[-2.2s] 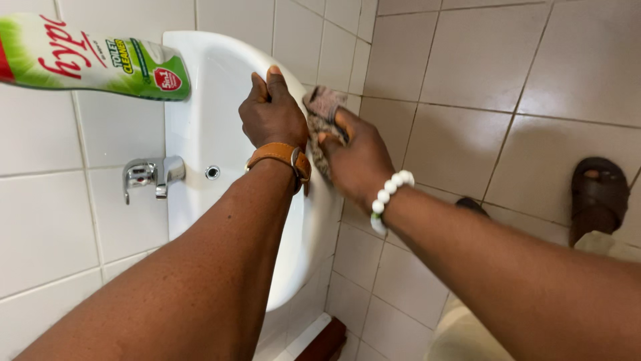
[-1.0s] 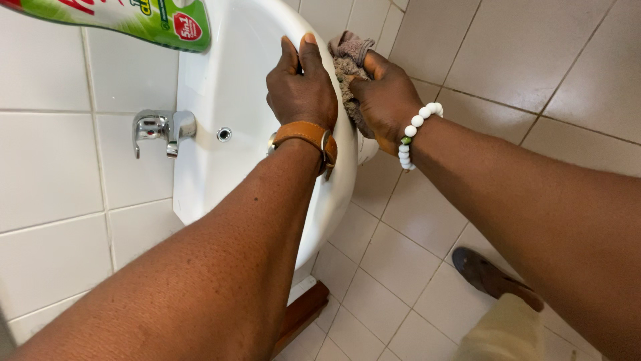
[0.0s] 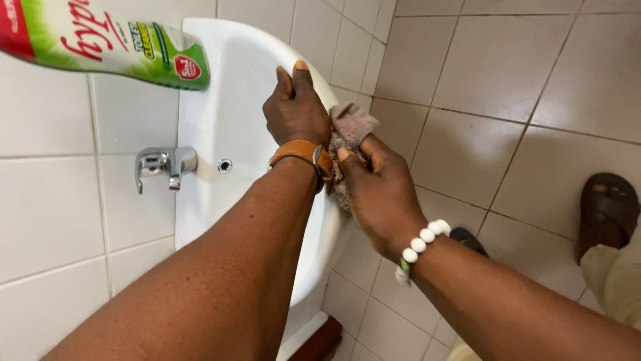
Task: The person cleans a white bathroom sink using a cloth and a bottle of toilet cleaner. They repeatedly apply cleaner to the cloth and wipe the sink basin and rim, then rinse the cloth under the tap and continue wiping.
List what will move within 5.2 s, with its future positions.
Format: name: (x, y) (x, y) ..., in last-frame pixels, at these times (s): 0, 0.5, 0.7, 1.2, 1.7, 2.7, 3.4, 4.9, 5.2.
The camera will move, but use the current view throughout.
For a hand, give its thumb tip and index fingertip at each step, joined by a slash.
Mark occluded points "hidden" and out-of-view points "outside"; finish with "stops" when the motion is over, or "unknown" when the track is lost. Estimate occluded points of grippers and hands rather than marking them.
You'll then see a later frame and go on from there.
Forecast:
brown cloth: (348, 140) (346, 78) (371, 106) (360, 94) (324, 56) (347, 153) (321, 101) (348, 147) (325, 45)
left hand: (301, 67)/(299, 78) (296, 46)/(307, 69) (298, 43)/(294, 62) (304, 48)/(293, 63) (284, 42)/(274, 53) (275, 87)/(285, 98) (272, 73)/(289, 95) (288, 62)/(297, 79) (296, 64)/(305, 62)
right hand: (346, 150)/(335, 141) (351, 79)/(341, 83) (367, 105)/(351, 102) (357, 83)/(349, 77) (329, 65)/(321, 65) (349, 143)/(349, 142) (323, 110)/(310, 112) (349, 161)/(335, 142) (319, 58)/(315, 57)

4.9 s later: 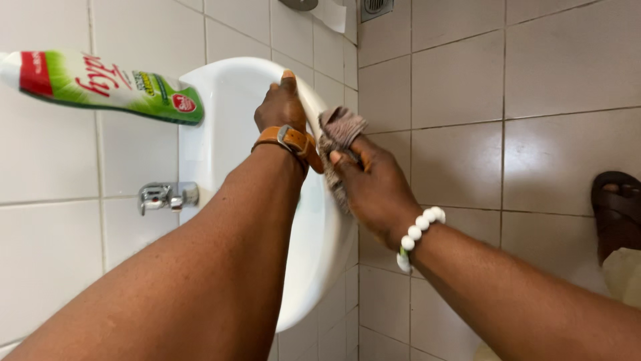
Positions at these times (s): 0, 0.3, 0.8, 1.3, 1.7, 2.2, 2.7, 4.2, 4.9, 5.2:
brown cloth: (338, 140) (321, 54) (327, 95) (337, 138) (337, 92) (339, 102) (332, 118) (338, 104) (359, 111) (355, 104)
left hand: (288, 72)/(295, 90) (295, 74)/(303, 74) (303, 76)/(298, 81) (299, 76)/(294, 77) (299, 55)/(296, 67) (292, 62)/(280, 69) (284, 58)/(272, 66) (312, 72)/(302, 77) (324, 69)/(309, 63) (326, 66)/(324, 69)
right hand: (338, 152)/(326, 137) (315, 63)/(311, 65) (327, 123)/(321, 103) (330, 147)/(325, 132) (341, 82)/(336, 90) (336, 96)/(333, 100) (325, 118)/(314, 109) (331, 126)/(331, 114) (360, 89)/(354, 89) (349, 102)/(347, 95)

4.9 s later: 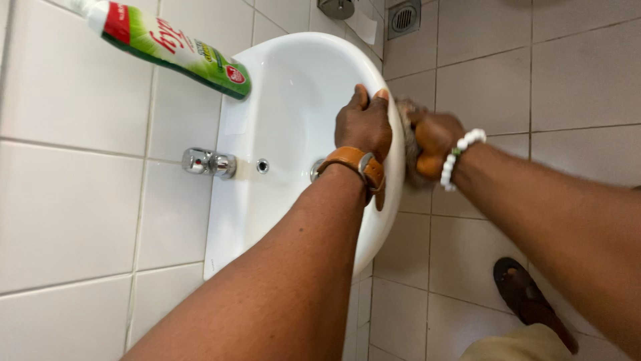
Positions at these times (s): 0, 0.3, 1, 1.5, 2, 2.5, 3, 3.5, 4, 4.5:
brown cloth: (409, 135) (413, 128) (400, 111) (378, 80) (357, 94) (374, 127) (365, 120) (380, 152) (378, 115) (394, 136)
left hand: (382, 93)/(362, 87) (383, 91)/(375, 94) (370, 83)/(353, 87) (354, 75)/(357, 99) (344, 104)/(340, 118) (341, 109)/(327, 120) (343, 108)/(332, 123) (344, 103)/(331, 119) (346, 93)/(332, 112) (354, 85)/(353, 105)
right hand: (414, 114)/(404, 114) (409, 126)/(402, 119) (395, 113)/(380, 110) (382, 86)/(375, 81) (364, 106)/(351, 110) (372, 136)/(358, 136) (366, 108)/(351, 113) (378, 133)/(364, 136) (375, 122)/(360, 113) (390, 142)/(374, 140)

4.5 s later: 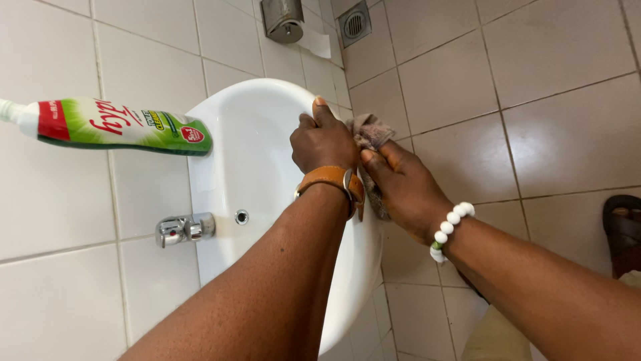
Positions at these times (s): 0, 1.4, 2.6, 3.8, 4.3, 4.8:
brown cloth: (370, 143) (405, 172) (428, 142) (167, 145) (185, 138) (179, 77)
green and white toilet cleaner bottle: (116, 126) (116, 126) (116, 126) outside (30, 174) (38, 265)
left hand: (316, 99)/(321, 118) (371, 107)/(346, 107) (340, 116)/(351, 97) (42, 106)/(31, 152) (105, 116)/(82, 112) (131, 176)/(94, 145)
right hand: (366, 150)/(350, 151) (404, 139)/(390, 138) (395, 88)/(391, 104) (56, 55)/(78, 87) (126, 102)/(117, 106) (123, 29)/(116, 20)

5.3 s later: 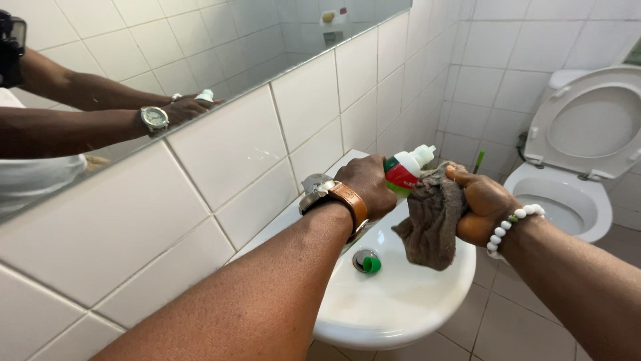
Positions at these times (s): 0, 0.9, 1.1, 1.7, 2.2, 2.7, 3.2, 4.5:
brown cloth: (433, 216) (437, 235) (440, 226) (434, 227) (431, 229) (429, 232) (429, 230) (424, 214)
green and white toilet cleaner bottle: (381, 193) (378, 200) (378, 199) (379, 200) (379, 199) (363, 201) (362, 199) (369, 208)
left hand: (391, 199)/(389, 176) (392, 209)/(391, 188) (391, 208)/(391, 188) (387, 214)/(385, 192) (386, 216)/(386, 195) (387, 215)/(384, 193) (389, 210)/(388, 191) (381, 206)/(371, 182)
right hand: (453, 167)/(434, 169) (437, 185)/(427, 187) (442, 186)/(426, 184) (449, 199)/(434, 196) (446, 195)/(431, 199) (446, 197)/(430, 199) (444, 198)/(427, 200) (444, 182)/(423, 184)

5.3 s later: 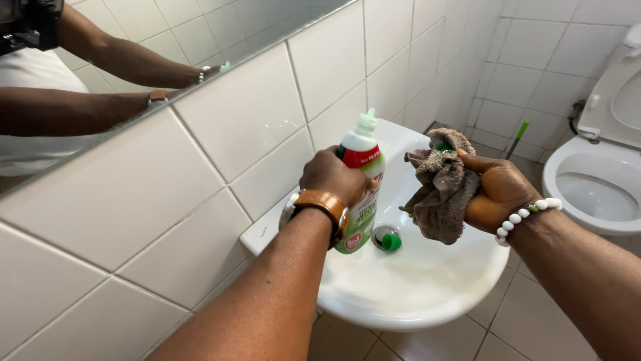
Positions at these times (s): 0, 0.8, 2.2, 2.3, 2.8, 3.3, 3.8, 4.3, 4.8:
brown cloth: (441, 186) (389, 188) (412, 203) (409, 205) (402, 206) (397, 211) stops
green and white toilet cleaner bottle: (359, 189) (316, 141) (328, 128) stops
chrome tap handle: (347, 146) (347, 146) (379, 140) (382, 140) (390, 139) (390, 137) (393, 134) (395, 131) (400, 138)
left hand: (375, 181)/(354, 157) (334, 139)/(304, 126) (373, 143)/(382, 153) (374, 142)/(385, 152) (383, 140)/(393, 145) (382, 142)/(392, 146) (383, 140)/(393, 145) (383, 134)/(393, 140) (388, 142)/(396, 148)
right hand: (463, 150)/(442, 152) (403, 149)/(382, 155) (428, 178)/(412, 182) (423, 182)/(410, 174) (419, 174)/(403, 179) (411, 185)/(401, 186) stops

